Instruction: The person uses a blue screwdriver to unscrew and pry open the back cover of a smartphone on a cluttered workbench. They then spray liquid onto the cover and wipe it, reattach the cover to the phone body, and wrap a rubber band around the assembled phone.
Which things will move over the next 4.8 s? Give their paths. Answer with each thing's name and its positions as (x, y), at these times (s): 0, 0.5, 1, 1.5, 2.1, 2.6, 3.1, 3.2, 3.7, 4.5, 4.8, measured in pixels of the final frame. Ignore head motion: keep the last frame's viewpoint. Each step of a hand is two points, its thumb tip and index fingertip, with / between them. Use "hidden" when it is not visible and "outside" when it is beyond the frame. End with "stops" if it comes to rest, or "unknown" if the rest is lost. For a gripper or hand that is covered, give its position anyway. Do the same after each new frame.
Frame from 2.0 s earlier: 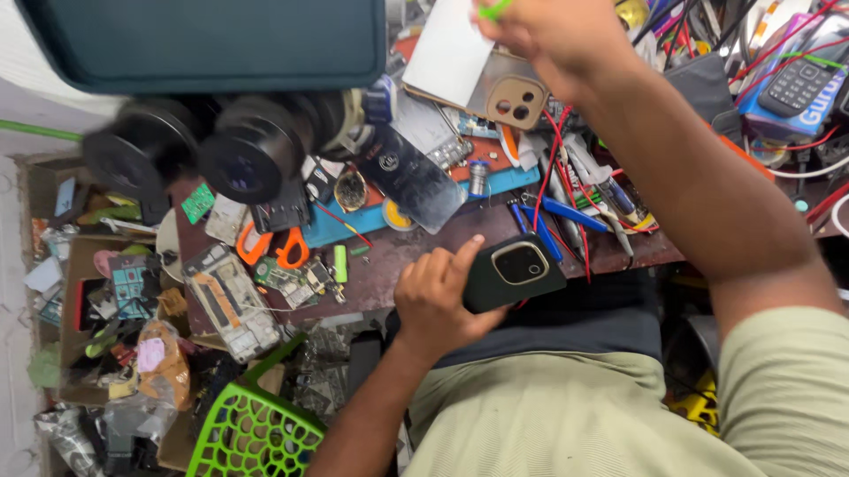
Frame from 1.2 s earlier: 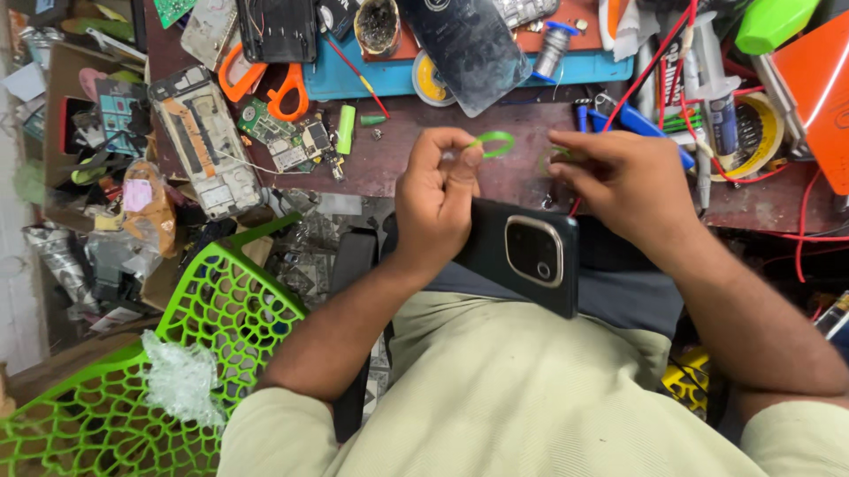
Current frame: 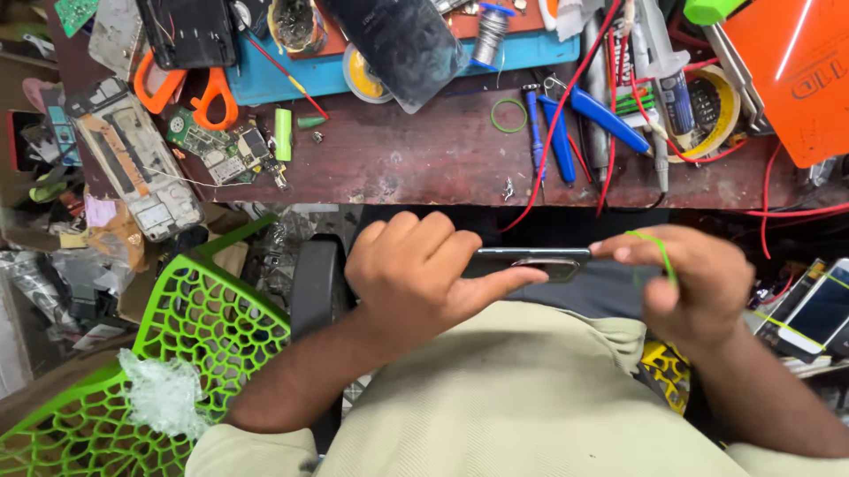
dark green smartphone: (511, 261) (519, 244) (477, 230) (340, 194) (422, 236) (556, 303) (507, 319) (510, 314) (482, 325) (523, 235) (505, 247)
green rubber band: (655, 252) (571, 244) (499, 242) (379, 249) (488, 273) (582, 304) (520, 317) (521, 312) (501, 329) (496, 223) (482, 229)
left hand: (535, 278)/(456, 266) (528, 268)/(505, 238) (500, 233)/(458, 209) (278, 160)/(271, 158) (320, 215)/(342, 200) (509, 370)/(535, 374) (510, 237)/(488, 262) (513, 231)/(490, 256) (452, 331)/(449, 302) (519, 234)/(530, 219) (500, 237)/(521, 227)
right hand: (621, 283)/(620, 236) (546, 265)/(550, 228) (483, 277)/(488, 245) (488, 372)/(513, 349) (626, 259)/(566, 258) (579, 294)/(565, 285) (548, 385)/(545, 362) (547, 376)/(547, 356) (557, 213)/(565, 196) (550, 234)/(544, 232) (533, 254)/(528, 263)

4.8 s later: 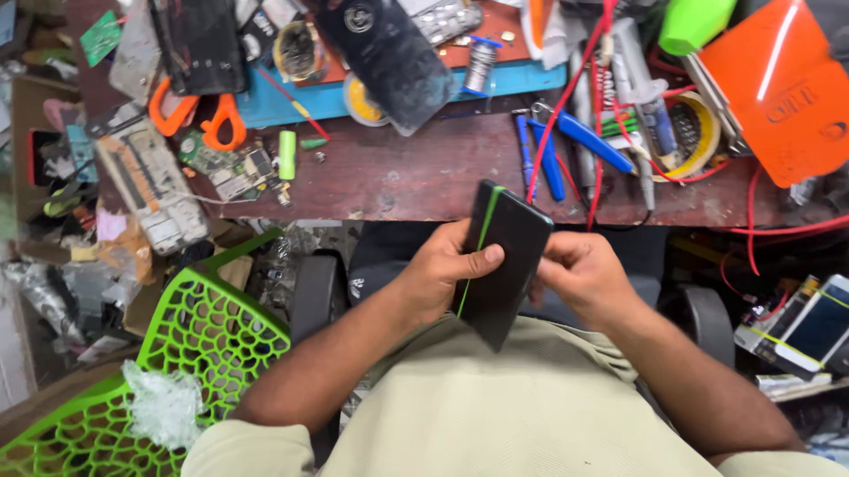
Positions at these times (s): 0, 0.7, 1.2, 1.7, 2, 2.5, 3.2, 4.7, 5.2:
dark green smartphone: (501, 262) (509, 263) (497, 285) (522, 278) (432, 149) (468, 169) (537, 343) (541, 271) (511, 291)
green rubber band: (479, 245) (483, 262) (474, 277) (503, 278) (408, 175) (446, 206) (516, 370) (551, 282) (513, 291)
green rubber band: hidden (624, 247) (518, 266) (542, 280) (492, 255) (607, 282) (560, 361) (528, 227) hidden
left hand: (496, 253)/(517, 243) (506, 280)/(498, 255) (486, 280)/(500, 246) (556, 285)/(545, 272) (402, 71)/(428, 67) (405, 133)/(427, 117) (527, 335)/(541, 313) (543, 237)/(540, 234) (518, 221)/(528, 243)
right hand: (530, 269)/(525, 278) (590, 292)/(583, 241) (495, 288)/(509, 255) (521, 327)/(534, 296) (534, 393)/(561, 376) (696, 318)/(673, 322) (522, 322)/(512, 302) (600, 246)/(591, 203) unknown

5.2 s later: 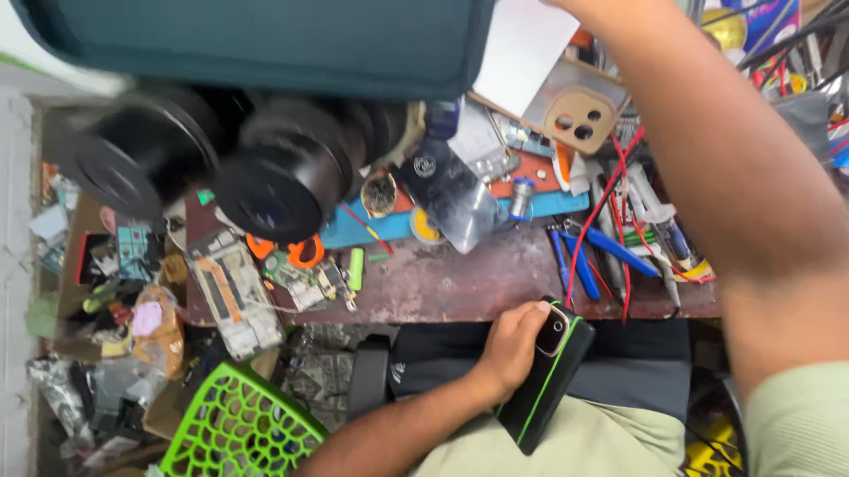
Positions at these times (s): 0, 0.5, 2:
dark green smartphone: (545, 378) (540, 386) (487, 409)
green rubber band: (548, 378) (541, 390) (486, 397)
left hand: (546, 309)/(556, 329) (545, 318)/(555, 339) (494, 318)/(522, 346)

